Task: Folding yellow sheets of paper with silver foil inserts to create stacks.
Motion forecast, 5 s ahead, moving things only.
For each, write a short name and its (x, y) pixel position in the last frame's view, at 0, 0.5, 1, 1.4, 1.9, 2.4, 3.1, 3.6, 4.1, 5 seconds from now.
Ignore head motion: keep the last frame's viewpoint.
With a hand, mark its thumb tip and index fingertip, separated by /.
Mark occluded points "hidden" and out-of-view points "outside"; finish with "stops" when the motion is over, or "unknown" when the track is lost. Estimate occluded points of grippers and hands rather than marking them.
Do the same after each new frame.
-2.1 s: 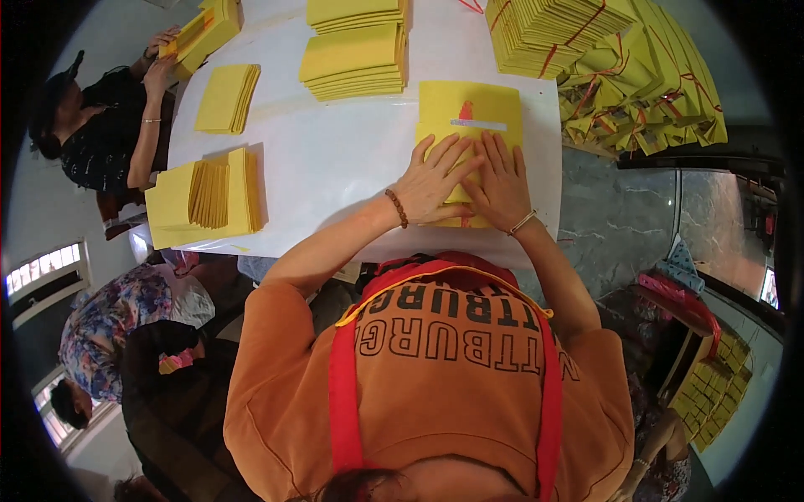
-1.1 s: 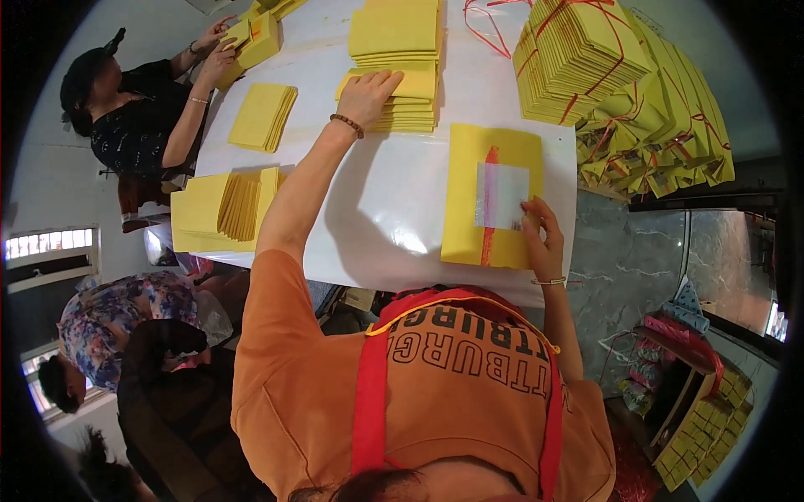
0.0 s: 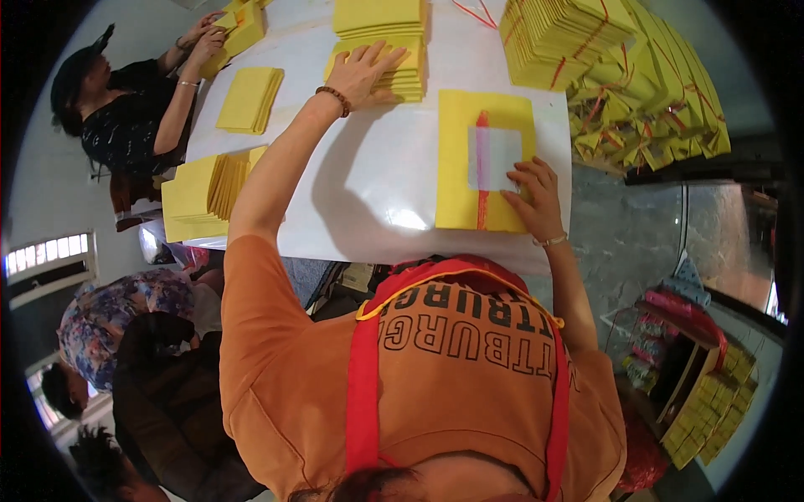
yellow paper sheet with silver foil: (485, 158) (479, 154) (476, 154) (476, 153) (482, 154) (481, 175) (482, 160) (481, 161) (486, 164) (477, 161)
left hand: (388, 87)/(405, 51) (459, 227)/(478, 195) (459, 206)/(455, 203) (455, 197)/(451, 200) (454, 184)/(459, 179) (430, 189)/(452, 179) (444, 164)/(442, 170) (446, 164)/(445, 167) (461, 157)/(458, 131) (472, 175)/(483, 150)
right hand: (507, 192)/(512, 174) (502, 189)/(507, 175) (529, 174)/(506, 186) (534, 179)/(505, 178) (504, 189)/(507, 168) (516, 196)/(509, 186) (517, 176)/(521, 170) (516, 175)/(521, 173) (515, 173)/(521, 171) (475, 172)/(494, 142)

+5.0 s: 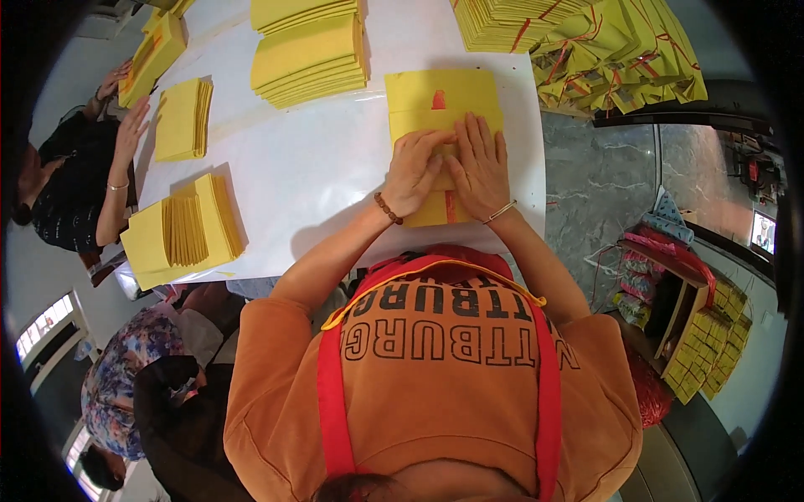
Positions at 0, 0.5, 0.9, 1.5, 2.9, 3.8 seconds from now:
yellow paper sheet with silver foil: (446, 151) (446, 151) (456, 135) (327, 26) (315, 40) (305, 51)
yellow paper sheet with silver foil: (442, 90) (442, 90) (442, 90) (442, 90) (442, 90) (445, 142)
left hand: (441, 165)/(451, 136) (452, 189)/(455, 138) (468, 171)/(477, 136) (290, 52)/(317, 19) (320, 57)/(316, 38) (436, 221)/(442, 189)
right hand: (445, 161)/(461, 122) (454, 160)/(465, 122) (493, 146)/(500, 105) (509, 151)/(500, 126) (493, 162)/(495, 144) (473, 171)/(472, 160)

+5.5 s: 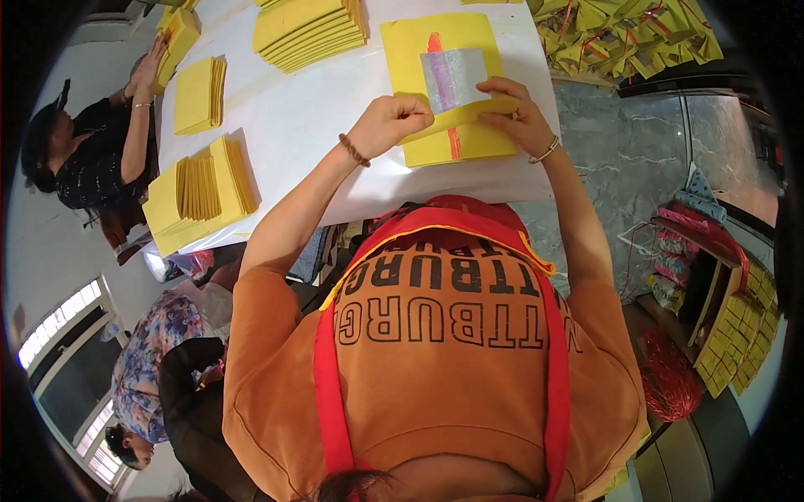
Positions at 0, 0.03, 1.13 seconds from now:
yellow paper sheet with silver foil: (445, 82) (444, 80) (454, 95)
left hand: (426, 127)/(425, 128) (426, 130)/(425, 127) (415, 119)/(412, 117)
right hand: (486, 117)/(480, 97) (483, 120)/(479, 97) (493, 134)/(488, 123)

